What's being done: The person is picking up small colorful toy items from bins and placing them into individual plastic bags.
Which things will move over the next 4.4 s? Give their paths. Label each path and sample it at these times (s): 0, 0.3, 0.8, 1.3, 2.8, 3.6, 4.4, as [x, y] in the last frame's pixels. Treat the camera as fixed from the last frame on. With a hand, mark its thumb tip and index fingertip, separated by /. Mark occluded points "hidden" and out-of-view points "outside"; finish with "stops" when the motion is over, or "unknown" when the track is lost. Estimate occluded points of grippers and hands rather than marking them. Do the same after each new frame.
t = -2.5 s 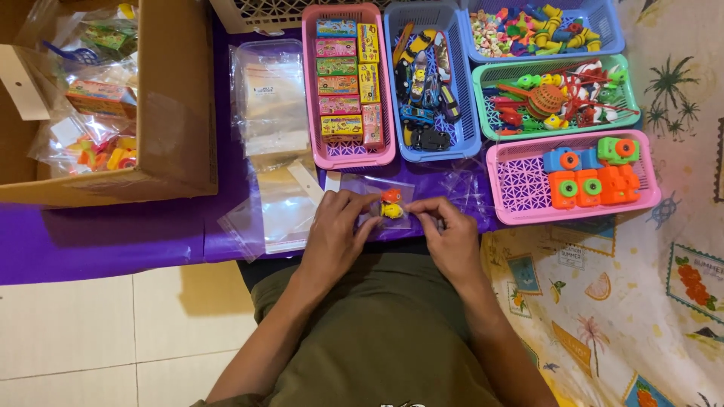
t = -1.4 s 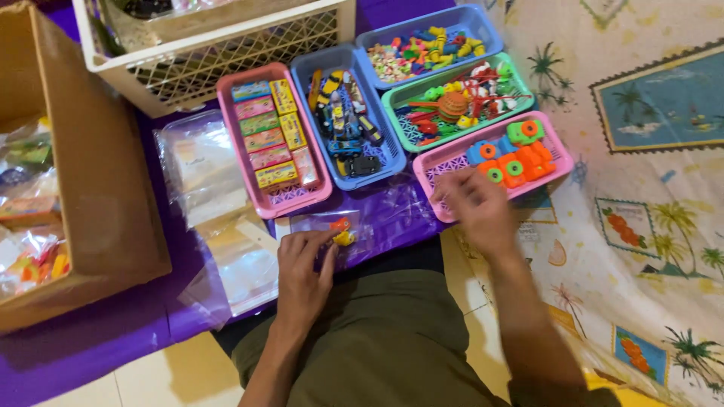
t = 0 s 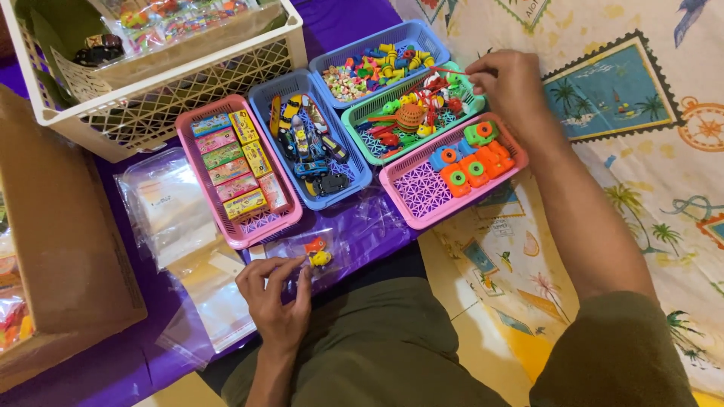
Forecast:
thin red plastic stick: [455, 72] [453, 69] [413, 134] [306, 262] [313, 269] [331, 256] [318, 251]
left hand: [309, 269]/[300, 260] [307, 270]/[298, 262] [309, 255]/[289, 241] [316, 282]/[301, 247] [301, 276]/[298, 273] [294, 288]/[280, 259] [297, 287]/[281, 254]
right hand: [476, 81]/[470, 75] [479, 76]/[473, 68] [417, 136]/[417, 121] [334, 269]/[333, 257] [341, 257]/[337, 254] [351, 252]/[347, 250] [339, 246]/[334, 245]

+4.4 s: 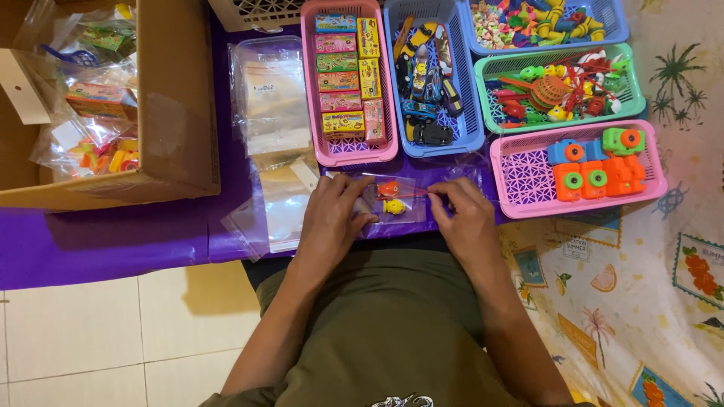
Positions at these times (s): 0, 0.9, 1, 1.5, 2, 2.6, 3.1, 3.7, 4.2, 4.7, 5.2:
clear plastic bag with red and yellow toys: [388, 200] [386, 200] [386, 199] [387, 198] [387, 196] [389, 196] [414, 195] [388, 228] [385, 227] [382, 222] [387, 230]
thin red plastic stick: [409, 191] [400, 189] [399, 189] [398, 191] hidden hidden hidden [392, 216] stops
left hand: [374, 218]/[374, 179] [375, 218]/[379, 182] [375, 218]/[379, 182] [376, 219]/[377, 184] [372, 204]/[381, 182] [373, 204]/[379, 175] [383, 208]/[379, 175] [387, 255]/[393, 214] [383, 236]/[383, 215] [378, 239]/[381, 205] [369, 223]/[370, 217]
right hand: [433, 195]/[430, 192] [418, 192]/[412, 188] [417, 193]/[410, 189] [414, 194]/[410, 191] [405, 189]/[404, 186] [405, 207]/[408, 199] [435, 205]/[421, 203] [417, 256]/[401, 238] [395, 249]/[412, 222] [401, 231]/[404, 228] [402, 235]/[404, 230]

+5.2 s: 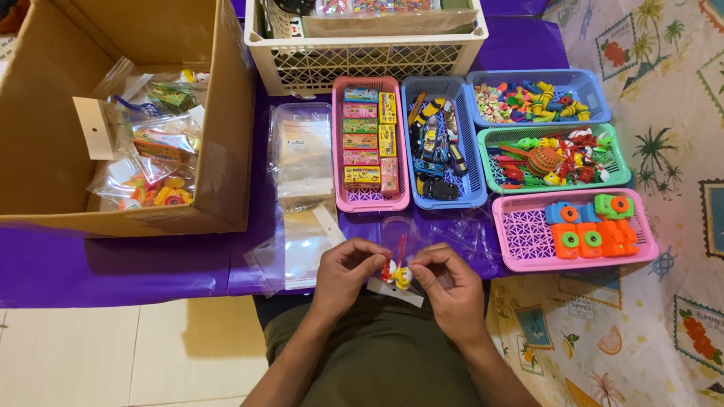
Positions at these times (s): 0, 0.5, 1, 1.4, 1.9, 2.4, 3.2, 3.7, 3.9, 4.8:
left hand: [383, 259]/[384, 254] [377, 248]/[377, 246] [377, 245]/[382, 241] [386, 247]/[387, 244] [390, 255]/[390, 246] [380, 244]/[384, 240] [402, 247]/[407, 242] [403, 245]/[410, 241] [404, 247]/[409, 240] [398, 241]/[404, 238]
right hand: [413, 271]/[415, 266] [412, 270]/[418, 258] [427, 251]/[426, 256] [421, 253]/[422, 252] [419, 253]/[420, 252] [422, 255]/[421, 255] [442, 242]/[433, 236] [434, 245]/[426, 241] [429, 254]/[427, 247] [430, 243]/[428, 238]

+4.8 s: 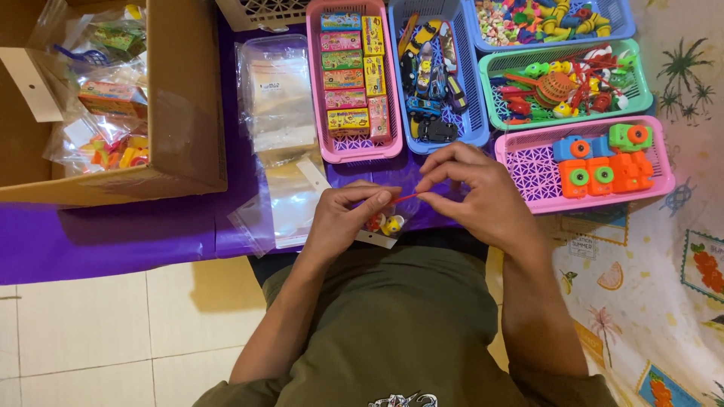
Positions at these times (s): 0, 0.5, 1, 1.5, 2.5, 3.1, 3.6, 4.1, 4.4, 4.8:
left hand: [389, 196]/[395, 192] [390, 198]/[397, 192] [392, 200]/[397, 193] [385, 197]/[391, 190] [386, 198]/[393, 194] [380, 188]/[386, 180] [381, 189]/[387, 182] [379, 193]/[381, 182] [374, 190]/[376, 182] [376, 190]/[376, 178]
right hand: [424, 197]/[422, 191] [414, 193]/[413, 187] [420, 199]/[420, 197] [414, 193]/[413, 193] [419, 200]/[414, 204] [418, 193]/[430, 189] [412, 191]/[418, 186] [426, 189]/[429, 193] stops

